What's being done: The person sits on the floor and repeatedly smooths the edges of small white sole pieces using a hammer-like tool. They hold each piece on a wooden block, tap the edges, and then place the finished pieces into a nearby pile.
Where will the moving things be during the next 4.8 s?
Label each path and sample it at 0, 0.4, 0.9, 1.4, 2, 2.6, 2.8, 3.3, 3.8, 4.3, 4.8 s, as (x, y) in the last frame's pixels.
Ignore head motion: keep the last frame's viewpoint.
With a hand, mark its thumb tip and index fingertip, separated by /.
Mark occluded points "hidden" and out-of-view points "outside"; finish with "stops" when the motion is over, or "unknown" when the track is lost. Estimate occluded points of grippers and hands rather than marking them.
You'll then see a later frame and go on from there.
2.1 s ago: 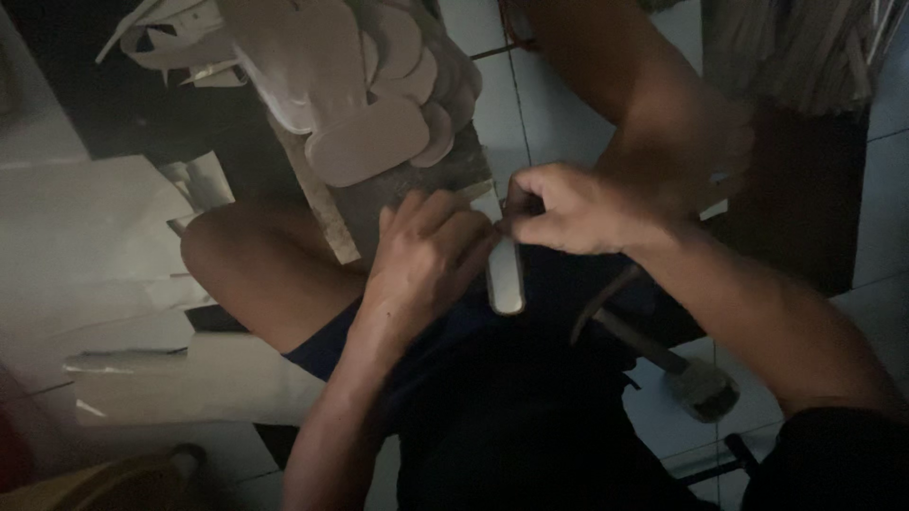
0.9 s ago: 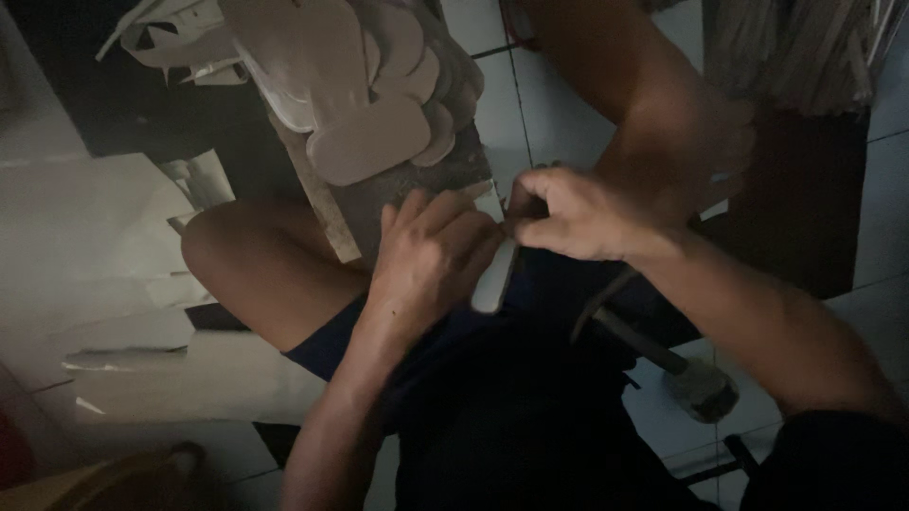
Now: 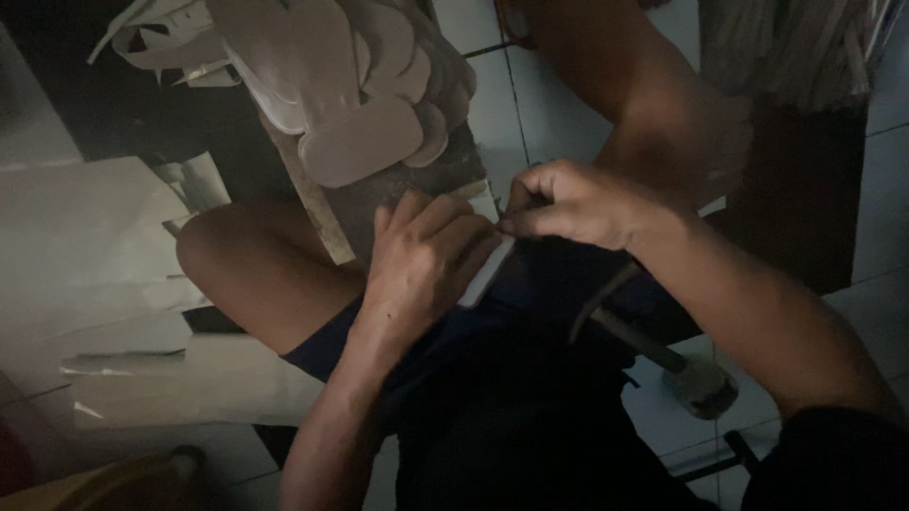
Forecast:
metal hammer: (625, 329) (625, 329) (625, 329) (625, 329) (625, 329) (618, 316) (621, 279) (552, 289) (579, 267) (564, 246) (605, 264)
narrow white sole piece with folded edge: (491, 264) (493, 264) (498, 252) (501, 245) (499, 244) (487, 230) (483, 224) (478, 230) (481, 220) (494, 219) (493, 214)
left hand: (493, 241)/(486, 229) (492, 243)/(483, 231) (482, 247)/(489, 231) (479, 257)/(493, 238) (473, 262)/(494, 239) (476, 248)/(472, 224) (480, 261)/(475, 223) (485, 277)/(478, 244) (481, 273)/(477, 234) (487, 251)/(489, 227) (490, 248)/(485, 221)
right hand: (507, 228)/(513, 229) (514, 234)/(518, 227) (512, 234)/(519, 224) (515, 231)/(521, 225) (510, 229)/(521, 219) (606, 332)/(612, 309) (604, 303)/(629, 293) (518, 247)/(521, 211) (548, 240)/(561, 191) (536, 233)/(546, 174) (552, 236)/(570, 179)

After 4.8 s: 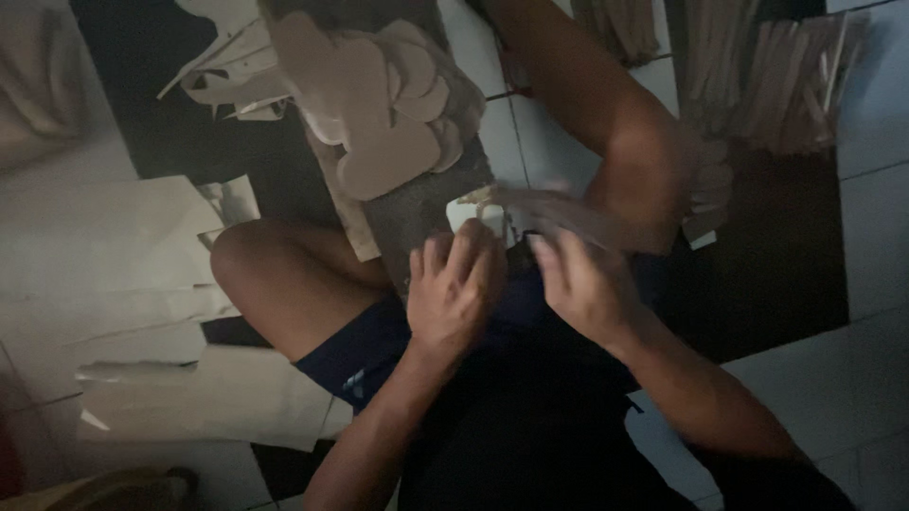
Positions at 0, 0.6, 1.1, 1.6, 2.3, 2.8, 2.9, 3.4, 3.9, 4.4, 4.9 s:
metal hammer: (575, 224) (565, 235) (570, 238) (588, 228) (572, 252) (568, 230) (586, 253) (580, 253) (573, 270) (617, 332) (615, 337)
narrow white sole piece with folded edge: (490, 229) (492, 234) (490, 239) (483, 238) (475, 236) (476, 237) (477, 241) (476, 236) (478, 232) (482, 236) (477, 279)
left hand: (488, 259)/(484, 234) (494, 264)/(491, 233) (488, 275)/(491, 233) (466, 261)/(481, 238) (464, 271)/(477, 235) (476, 269)/(477, 232) (472, 264)/(473, 230) (477, 263)/(480, 228) (476, 256)/(481, 227) (501, 250)/(515, 212) (513, 287)/(530, 245)
right hand: (541, 239)/(553, 189) (542, 252)/(557, 200) (548, 256)/(565, 208) (566, 249)/(575, 207) (548, 271)/(550, 244) (559, 265)/(563, 234) (545, 266)/(548, 251) (558, 271)/(571, 229) (559, 296)/(562, 262) (609, 360)/(606, 317) (554, 331)/(554, 293)

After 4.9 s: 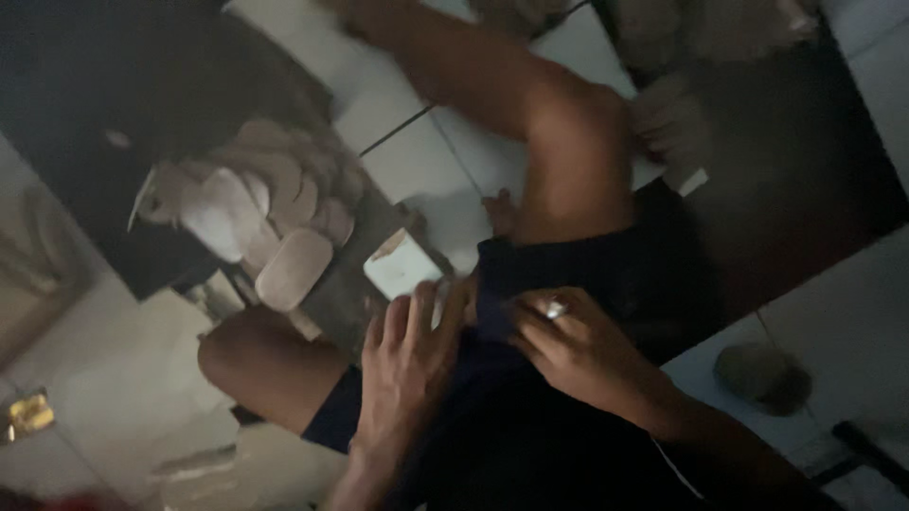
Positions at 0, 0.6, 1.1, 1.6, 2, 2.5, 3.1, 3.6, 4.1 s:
narrow white sole piece with folded edge: (443, 301) (492, 338) (685, 166) hidden hidden hidden hidden hidden hidden
wide oval beige and white sole piece: (294, 270) (294, 270) (319, 261) (307, 230) (387, 301) (315, 301) (279, 321) (279, 321) (286, 303)
long dark wooden board: (241, 192) (241, 192) (241, 192) (241, 192) (241, 192) (241, 192) (244, 180) (263, 198) (232, 197)
left hand: (447, 322)/(449, 278) (487, 362)/(493, 327) (344, 286)/(310, 250) (346, 244)/(317, 198) (416, 308)/(414, 281) (356, 290)/(308, 257) (344, 274)/(248, 244) (366, 292)/(251, 253) (395, 292)/(384, 252)
right hand: (516, 344)/(506, 307) (532, 357)/(513, 313) (666, 217)/(702, 208) (667, 210)/(683, 186) (509, 285)/(495, 240) (424, 249)/(414, 201) (422, 213)/(410, 184) (441, 255)/(440, 216) (431, 263)/(404, 241)

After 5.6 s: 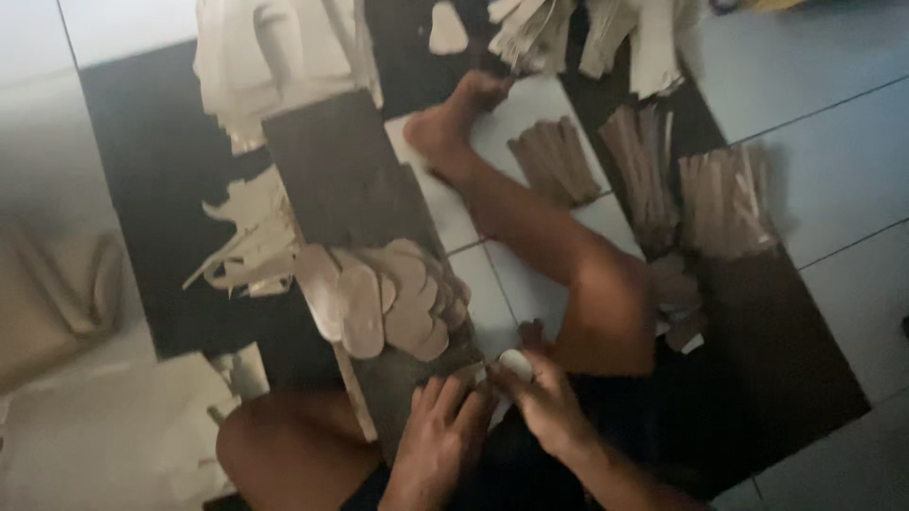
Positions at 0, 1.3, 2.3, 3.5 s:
wide oval beige and white sole piece: (494, 390) (470, 406) (462, 412) (462, 413)
left hand: (478, 424)/(485, 394) (476, 414)/(463, 392) (478, 410)/(466, 385) (478, 404)/(467, 389)
right hand: (499, 371)/(493, 373) (498, 393)/(500, 391) (493, 389)/(499, 390) (500, 396)/(499, 394)

